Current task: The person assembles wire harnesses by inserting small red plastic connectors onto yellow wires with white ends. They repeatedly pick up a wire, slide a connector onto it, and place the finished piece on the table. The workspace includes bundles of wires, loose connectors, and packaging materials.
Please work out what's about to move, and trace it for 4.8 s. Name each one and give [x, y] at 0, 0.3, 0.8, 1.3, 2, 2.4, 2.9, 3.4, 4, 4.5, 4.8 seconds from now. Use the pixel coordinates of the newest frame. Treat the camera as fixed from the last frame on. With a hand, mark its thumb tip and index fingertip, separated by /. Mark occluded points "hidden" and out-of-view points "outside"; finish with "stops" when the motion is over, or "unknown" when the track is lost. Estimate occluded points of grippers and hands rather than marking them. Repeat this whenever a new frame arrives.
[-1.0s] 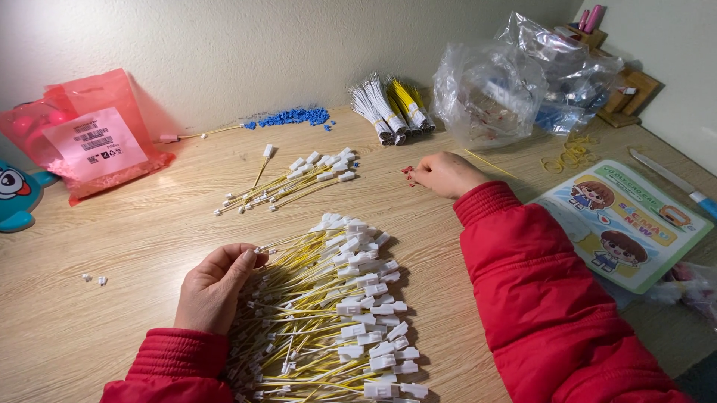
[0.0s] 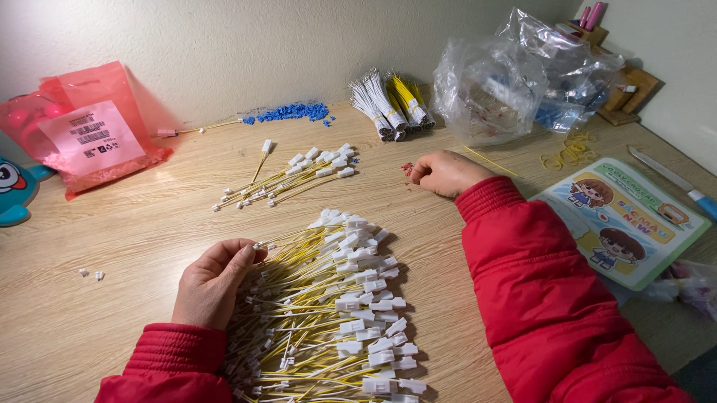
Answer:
yellow wire with white ends: [296, 233] [296, 233] [297, 233] [295, 226] [274, 232] hidden hidden hidden hidden hidden [294, 242]
small red plastic connector: hidden hidden [406, 177] [336, 207] [267, 242] [252, 238] [253, 239] hidden hidden hidden hidden
left hand: [248, 250]/[258, 248] [248, 251]/[257, 249] [250, 251]/[258, 249] [252, 243]/[256, 239] [254, 239]/[257, 236] [255, 238]/[258, 235] [256, 238]/[259, 236] [256, 241]/[260, 239] [255, 244]/[260, 245] [262, 246]/[266, 244] [264, 247]/[268, 244]
right hand: [425, 181]/[414, 183] [410, 195]/[412, 188] [406, 182]/[417, 190] [328, 199]/[333, 188] [270, 245]/[263, 234] [256, 241]/[250, 238] [254, 244]/[253, 239] [251, 245]/[251, 243] [250, 250]/[247, 247] [265, 251]/[262, 247] [271, 239]/[268, 242]

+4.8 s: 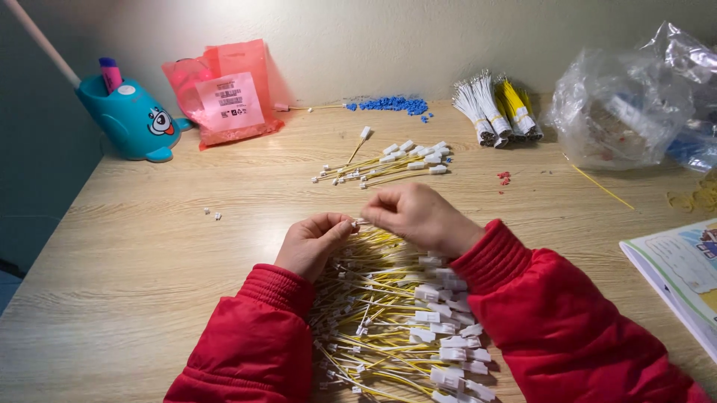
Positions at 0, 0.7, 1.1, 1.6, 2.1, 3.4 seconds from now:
yellow wire with white ends: [403, 177] [402, 174] [392, 196] [388, 217] [380, 214] [376, 222]
small red plastic connector: hidden hidden hidden hidden [503, 185] [358, 209]
left hand: [355, 223]/[357, 222] [354, 225]/[354, 213] [349, 214]/[346, 197] [345, 216]/[348, 210] [341, 214]/[343, 212] [350, 216]/[353, 217]
right hand: [367, 217]/[363, 219] [407, 178]/[412, 178] [398, 192]/[410, 196] [422, 182]/[421, 182] [511, 189]/[504, 186] [360, 209]/[360, 213]

